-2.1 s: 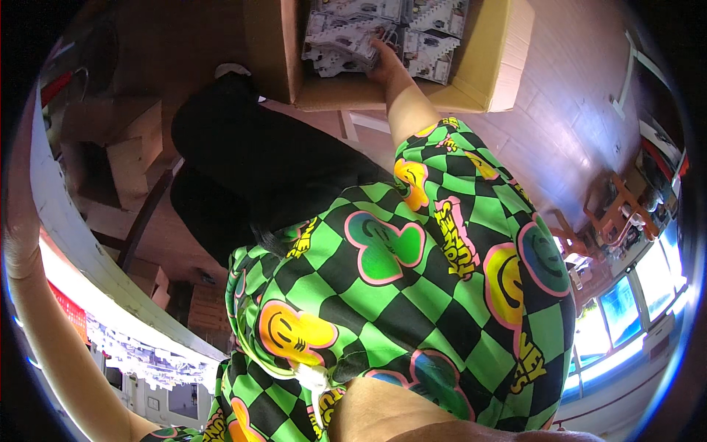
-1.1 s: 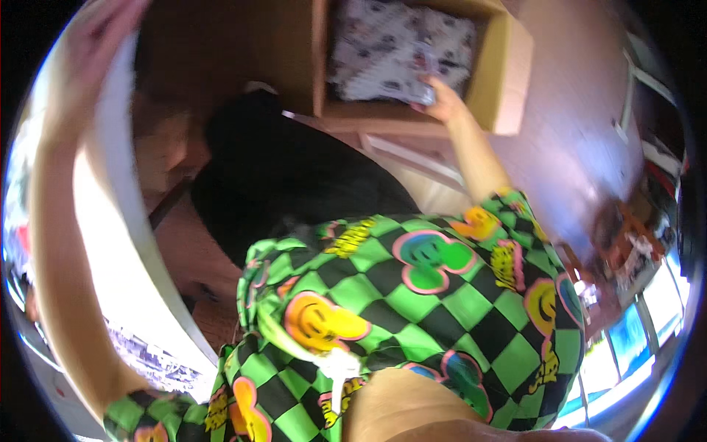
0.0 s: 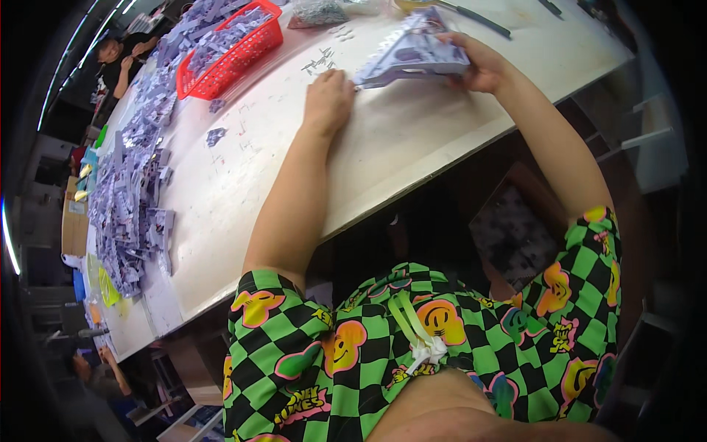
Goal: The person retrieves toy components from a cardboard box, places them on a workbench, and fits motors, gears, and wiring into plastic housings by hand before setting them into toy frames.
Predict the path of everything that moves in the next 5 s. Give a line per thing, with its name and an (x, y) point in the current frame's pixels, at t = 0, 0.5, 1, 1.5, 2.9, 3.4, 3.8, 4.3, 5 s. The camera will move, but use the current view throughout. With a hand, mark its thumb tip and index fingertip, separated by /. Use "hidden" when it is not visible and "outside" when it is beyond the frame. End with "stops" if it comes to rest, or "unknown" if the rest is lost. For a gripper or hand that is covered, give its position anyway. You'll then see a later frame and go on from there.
lavender toothed triangular toy frame: (413, 49) (381, 35) hidden hidden hidden hidden hidden hidden (361, 48)
lavender toothed triangular toy frame: (415, 65) (384, 52) hidden hidden hidden hidden hidden hidden (388, 64)
lavender toothed triangular toy frame: hidden hidden hidden (485, 238) (467, 247) (470, 247) (475, 257) (531, 215) (296, 133)
lavender toothed triangular toy frame: hidden hidden hidden hidden hidden hidden hidden (521, 224) (278, 163)
left hand: (349, 84)/(340, 78) (332, 66)/(331, 57) (324, 60)/(322, 56) (406, 106)/(426, 104) (414, 182)/(423, 165) (410, 178)/(423, 167) (415, 180)/(436, 171) (444, 164)/(457, 152) (216, 150)/(206, 139)
right hand: (434, 34)/(430, 46) (394, 14)/(401, 25) (503, 119)/(499, 125) (559, 255)/(554, 254) (479, 250)/(470, 261) (474, 241)/(473, 247) (476, 259)/(475, 264) (544, 222)/(540, 214) (307, 115)/(310, 117)

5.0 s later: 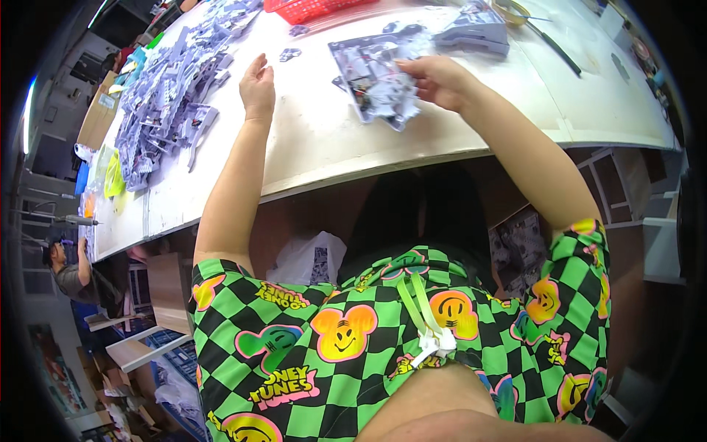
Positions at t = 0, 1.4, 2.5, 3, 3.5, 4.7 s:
lavender toothed triangular toy frame: (475, 24) (497, 47) (509, 23) (496, 29) (499, 28) (593, 124)
lavender toothed triangular toy frame: (475, 41) (475, 41) (475, 41) (475, 41) (475, 41) (481, 76)
lavender toothed triangular toy frame: (378, 73) (321, 68) (389, 58) (362, 76) (340, 82) (332, 84)
lavender toothed triangular toy frame: (370, 82) (267, 88) stops
left hand: (271, 68)/(264, 54) (280, 57)/(275, 46) (365, 55)/(368, 57) (341, 75)/(340, 72) (319, 88)/(315, 75) (482, 139)/(482, 116)
right hand: (395, 62)/(395, 67) (515, 32)/(528, 41) (490, 15)/(498, 16) (501, 39)/(509, 40) (523, 46)/(525, 43) (499, 94)/(507, 86)

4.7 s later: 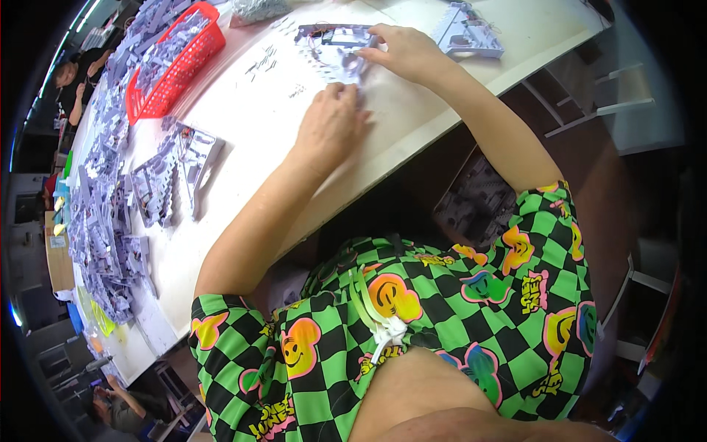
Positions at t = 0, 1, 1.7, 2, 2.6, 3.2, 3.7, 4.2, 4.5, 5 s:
lavender toothed triangular toy frame: (336, 48) (332, 87) (341, 100) (333, 96) (329, 104) (330, 101) (336, 110) (342, 95) stops
small grey motor with blue cap: hidden hidden hidden (295, 87) (298, 89) (262, 97) (252, 102) (244, 96) (251, 100) (286, 111)
small round wired speaker: hidden hidden (301, 109) (293, 99) (302, 104) (290, 113) (280, 104) (274, 97) (294, 82) (332, 113)
left hand: (362, 114)/(355, 89) (288, 125)/(285, 106) (303, 134)/(306, 114) (298, 133)/(301, 114) (300, 98)/(300, 78) (254, 100)/(268, 85) (233, 107)/(261, 85) (226, 107)/(249, 82) (234, 106)/(252, 83) (285, 121)/(292, 99)
right hand: (364, 55)/(374, 37) (585, 371)/(605, 418) (309, 89)/(305, 85) (311, 77)/(304, 74) (309, 82)/(301, 80) (335, 87)/(332, 81) (326, 108)/(326, 88) (319, 110)/(320, 100) (331, 74)/(341, 73) (348, 63)/(342, 58)

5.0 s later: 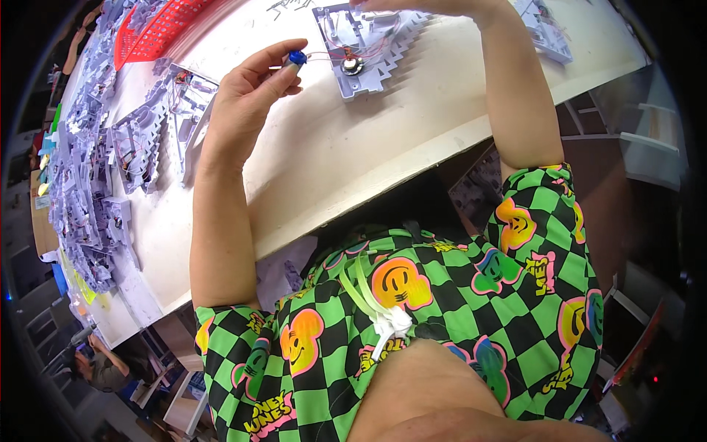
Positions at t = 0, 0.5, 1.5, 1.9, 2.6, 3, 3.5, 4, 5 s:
lavender toothed triangular toy frame: (191, 107) (191, 107) (191, 107) (191, 107) (191, 107) (191, 107) (159, 134) (164, 139) (164, 139)
small grey motor with blue cap: (295, 61) (288, 57) (259, 52) (260, 52) (284, 51) (281, 44) (292, 70) (292, 36) (281, 50)
small lavender plastic gear housing: hidden hidden hidden hidden hidden (149, 74) (149, 74) (184, 76) (284, 94)
small round wired speaker: (352, 65) (335, 65) (337, 46) hidden hidden hidden hidden hidden hidden
left hand: (294, 71)/(303, 48) (286, 63)/(295, 39) (268, 59)/(275, 37) (262, 59)/(267, 34) (269, 53)/(281, 48) (260, 46)/(252, 33) (221, 105)/(211, 92) (158, 71)/(162, 57) (289, 104)/(267, 73)
right hand: (374, 15)/(366, 10) (352, 55)/(337, 53) (381, 6)/(355, 6) (318, 59)/(296, 31) (296, 58)/(284, 35) (293, 50)/(289, 40) (306, 67)/(303, 56) (302, 38)/(306, 27) (298, 54)/(290, 42)

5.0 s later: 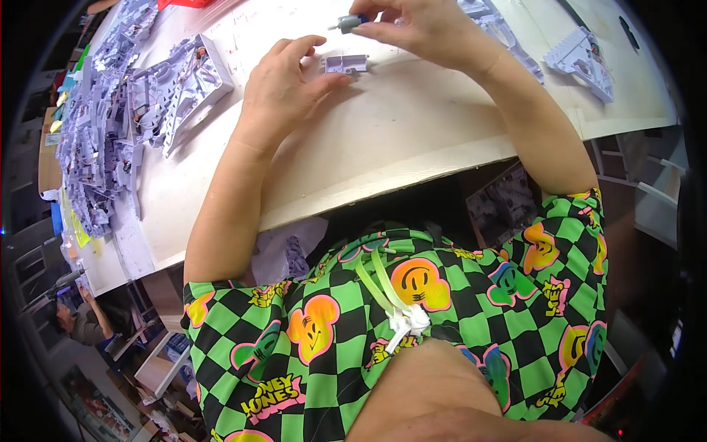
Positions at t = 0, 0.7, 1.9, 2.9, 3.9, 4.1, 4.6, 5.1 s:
small grey motor with blue cap: (350, 22) (364, 44) (360, 56) stops
left hand: (341, 78)/(324, 43) (352, 81)/(342, 50) (351, 81)/(354, 52) (351, 79)/(353, 53) (176, 48)/(178, 44) (181, 56)/(183, 53) outside (330, 5)/outside
right hand: (367, 30)/(361, 17) (380, 50)/(375, 35) (403, 52)/(402, 37) (393, 46)/(382, 38) (405, 38)/(378, 45) (410, 32)/(384, 36) (398, 58)/(385, 61) (415, 27)/(400, 29)

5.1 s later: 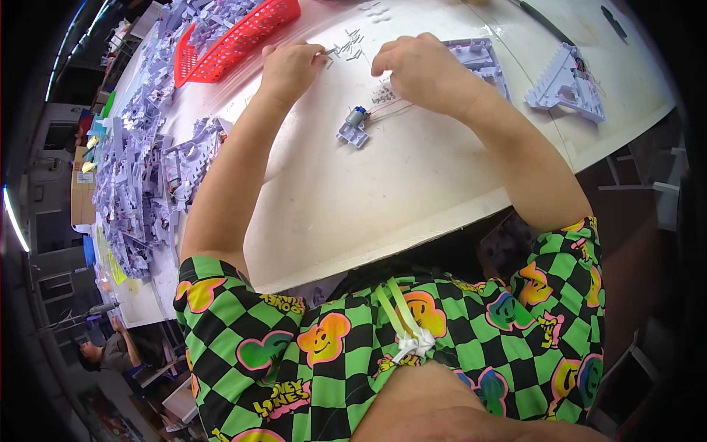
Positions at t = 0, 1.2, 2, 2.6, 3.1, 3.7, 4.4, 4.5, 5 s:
small grey motor with blue cap: (357, 116) (351, 102) hidden hidden hidden (348, 102) (348, 102) (348, 102) hidden
small lavender plastic gear housing: (352, 135) (352, 135) (353, 120) (354, 118) (345, 124) (338, 114) stops
left hand: (323, 60)/(322, 53) (353, 135)/(322, 106) (358, 127)/(337, 103) (359, 128)/(341, 104) (360, 132)/(346, 111) (348, 31)/(344, 18) (326, 34)/(325, 35) (327, 46)/(326, 49) (319, 74)/(335, 76)
right hand: (399, 75)/(386, 79) (348, 98)/(346, 94) (358, 108)/(358, 105) (356, 111)/(352, 106) (366, 116)/(359, 114) outside (341, 31)/(325, 19) (348, 38)/(332, 26) (339, 69)/(329, 61)

